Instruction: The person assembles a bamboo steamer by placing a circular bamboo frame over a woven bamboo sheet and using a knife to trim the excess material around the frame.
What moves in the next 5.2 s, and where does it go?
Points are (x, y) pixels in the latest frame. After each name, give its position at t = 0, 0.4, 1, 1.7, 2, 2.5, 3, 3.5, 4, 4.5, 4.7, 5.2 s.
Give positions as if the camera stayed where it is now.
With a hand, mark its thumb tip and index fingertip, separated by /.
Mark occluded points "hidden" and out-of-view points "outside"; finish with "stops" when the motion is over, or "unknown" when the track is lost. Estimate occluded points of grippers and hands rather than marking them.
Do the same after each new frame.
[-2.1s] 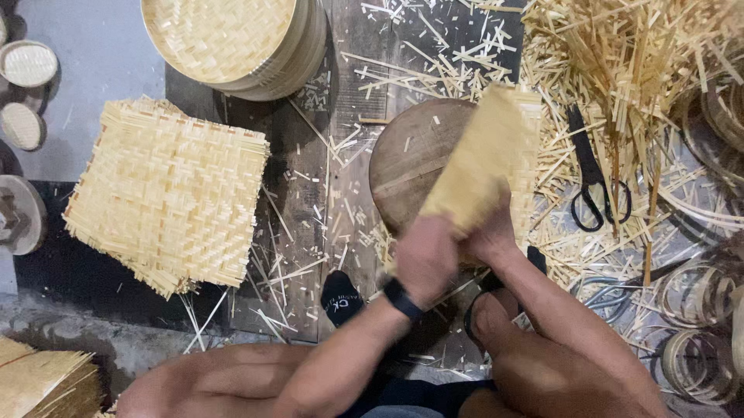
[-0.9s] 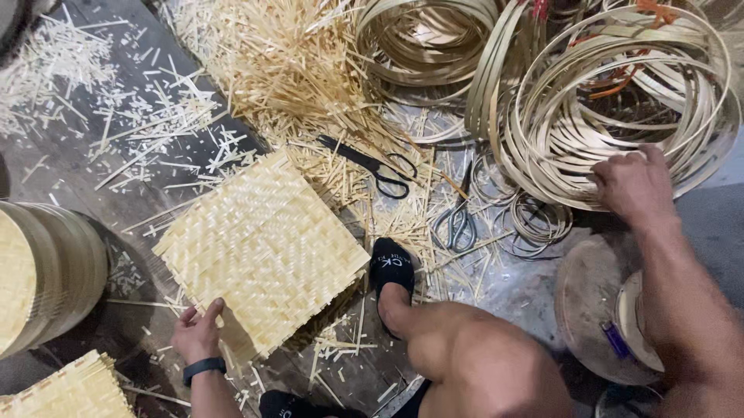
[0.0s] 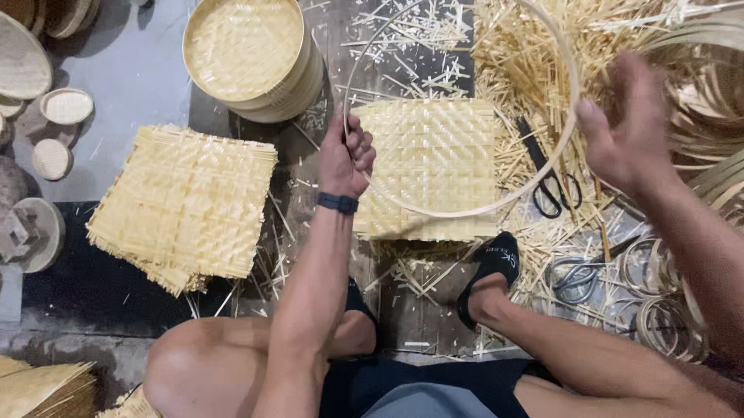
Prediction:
circular bamboo frame: (460, 102) (432, 144) (407, 113) (419, 159) (410, 138) (410, 163) (408, 166) stops
left hand: (335, 109)/(351, 126) (328, 120)/(333, 138) (377, 144)/(383, 154) (321, 147)/(327, 163) (321, 154)/(334, 164) (345, 176)/(341, 174) (345, 177)/(340, 174) (349, 179)/(344, 178) (349, 182)/(345, 181) (401, 117)/(402, 117) (400, 116)/(400, 111) (405, 112)/(398, 128)
right hand: (589, 106)/(618, 61) (531, 94)/(525, 125) (500, 114)/(494, 106) (515, 114)/(507, 151) (512, 114)/(487, 134) (470, 164)/(471, 143) (467, 166)/(472, 160) (471, 164)/(474, 158) (467, 166)/(470, 160) (383, 237)/(381, 200) (394, 196)/(393, 179) (424, 112)/(425, 117)

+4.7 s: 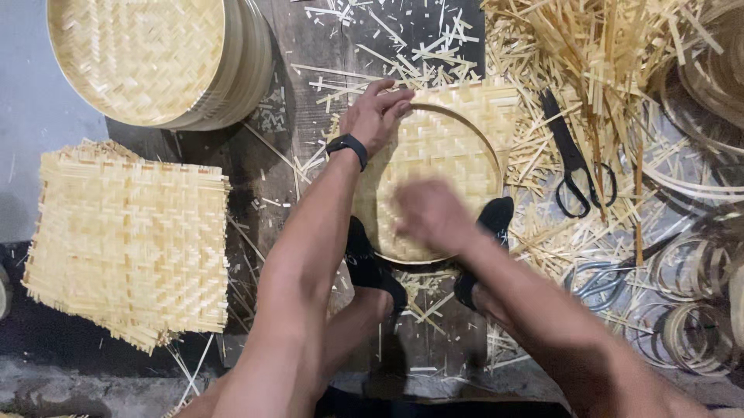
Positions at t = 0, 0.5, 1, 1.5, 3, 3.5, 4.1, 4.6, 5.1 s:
woven bamboo sheet: (428, 174) (422, 192) (424, 195) (427, 215) (430, 193) (433, 170) (423, 209) (410, 202) (408, 203)
circular bamboo frame: (425, 183) (422, 190) (424, 193) (427, 215) (430, 196) (433, 170) (423, 209) (407, 201) (404, 202)
round wooden mold: hidden hidden hidden hidden hidden hidden (422, 203) (406, 199) (403, 200)
large black scissors: (574, 160) (574, 160) (574, 160) (574, 160) (574, 160) (574, 160) (574, 160) (552, 166) (536, 207)
left hand: (409, 106)/(408, 94) (416, 100)/(406, 115) (419, 103)/(404, 125) (409, 127)/(398, 121) (346, 176)/(350, 174) (307, 171)/(339, 159) (381, 178)/(339, 161) (452, 181)/(390, 144) (451, 199)/(418, 153)
right hand: (399, 224)/(398, 198) (445, 105)/(446, 108) (476, 118)/(473, 144) (469, 129)/(476, 155) (522, 199)/(537, 186) (566, 162)/(528, 166) (532, 173)/(534, 167) (552, 211)/(576, 187) (544, 233)/(550, 225)

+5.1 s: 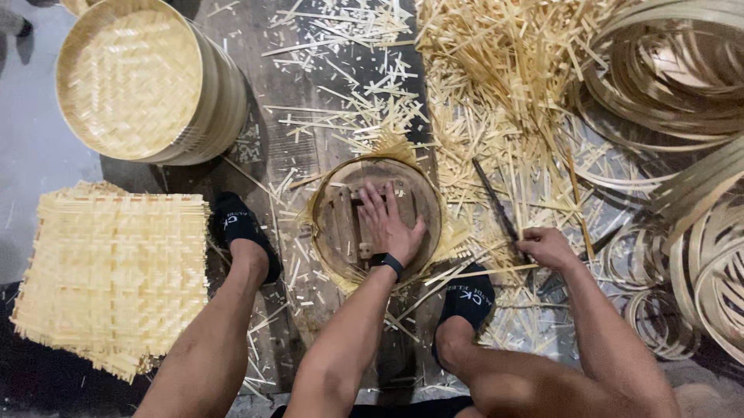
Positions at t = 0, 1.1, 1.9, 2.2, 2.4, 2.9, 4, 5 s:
large black scissors: (507, 221) (470, 208) (460, 189) (463, 189) (446, 182) (434, 179) (437, 176) (443, 178)
left hand: (421, 217)/(385, 179) (420, 223)/(385, 180) (422, 246)/(405, 192) (408, 261)/(414, 206) (409, 261)/(414, 207) (398, 272)/(417, 230) (401, 275)/(392, 227) (410, 252)/(385, 197)
right hand: (520, 245)/(525, 237) (475, 228)/(503, 218) (471, 213)/(495, 200) (475, 212)/(494, 206) (451, 208)/(484, 200) (443, 200)/(472, 179) (465, 196)/(475, 189) (470, 189)/(481, 192)

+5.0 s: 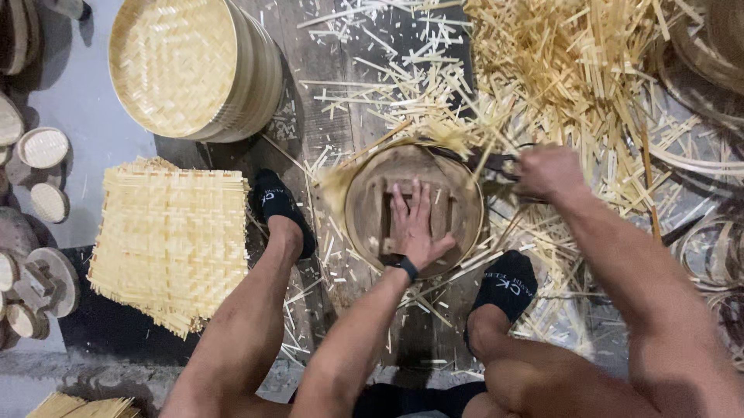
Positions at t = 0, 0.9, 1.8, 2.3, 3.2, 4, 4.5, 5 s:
circular bamboo frame: (414, 209) (417, 212) (424, 210) (425, 215) (429, 218) (431, 226) stops
round wooden mold: (414, 209) (416, 212) (424, 210) (424, 215) (429, 218) (428, 228) stops
large black scissors: (488, 163) (489, 167) (480, 160) (477, 154) (475, 156) (570, 155) stops
left hand: (451, 240)/(425, 183) (423, 259)/(449, 211) (455, 247)/(434, 198) (429, 241)/(444, 207) (426, 274)/(449, 221) (464, 155)/(452, 162) (464, 161)/(446, 164) (375, 187)/(370, 188)
right hand: (524, 173)/(537, 176) (508, 179)/(529, 170) (513, 177)/(527, 164) (496, 165)/(528, 168) (489, 175)/(524, 167) (487, 222)/(497, 219) (488, 220)/(494, 224) (488, 238)/(496, 235)

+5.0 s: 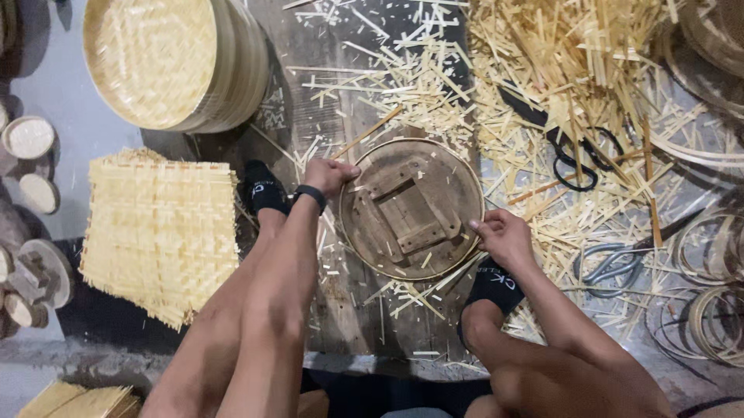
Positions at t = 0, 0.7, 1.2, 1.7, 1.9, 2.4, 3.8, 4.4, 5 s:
woven bamboo sheet: hidden hidden hidden (402, 155) (436, 178) (367, 157) (140, 49) (145, 46) (161, 57)
circular bamboo frame: (410, 209) (419, 191) (415, 181) (406, 157) (439, 180) (367, 157) (140, 49) (145, 46) (161, 57)
round wooden mold: (410, 209) (418, 191) (415, 181) (419, 169) (452, 197) (438, 184) (404, 175) stops
left hand: (357, 172)/(353, 172) (362, 218)/(360, 227) (378, 237)/(380, 242) (382, 221)/(363, 206) (388, 220)/(370, 181) (263, 138)/(276, 145) (202, 107)/(197, 88) (202, 104)/(206, 85) (237, 223)/(200, 189)
right hand: (473, 224)/(482, 221) (480, 211)/(485, 210) (479, 208)/(483, 213) (429, 169)/(413, 171) (520, 178)/(473, 154) (509, 199)/(475, 190) (470, 230)/(480, 237) (468, 229)/(477, 235) (478, 227)/(491, 236)

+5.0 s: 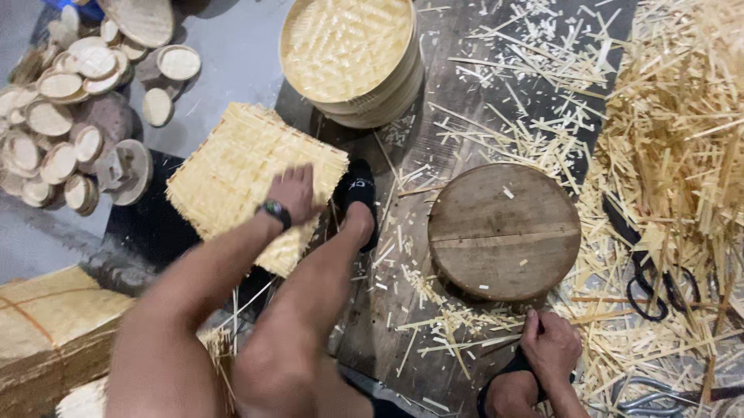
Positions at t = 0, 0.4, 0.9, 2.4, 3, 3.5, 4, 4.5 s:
woven bamboo sheet: (256, 186) (250, 184) (474, 134) (520, 230) (506, 236) (501, 237) (497, 242) (497, 242)
left hand: (321, 207)/(307, 164) (253, 205)/(255, 201) (411, 230)/(429, 219) (442, 233)/(442, 236) (423, 220)/(412, 216) (424, 217)/(394, 193) (380, 201)/(355, 182) (388, 190)/(370, 172)
right hand: (532, 313)/(540, 327) (524, 315)/(529, 323) (580, 301)/(550, 302) (491, 273)/(506, 244) (580, 286)/(615, 268) outside outside outside

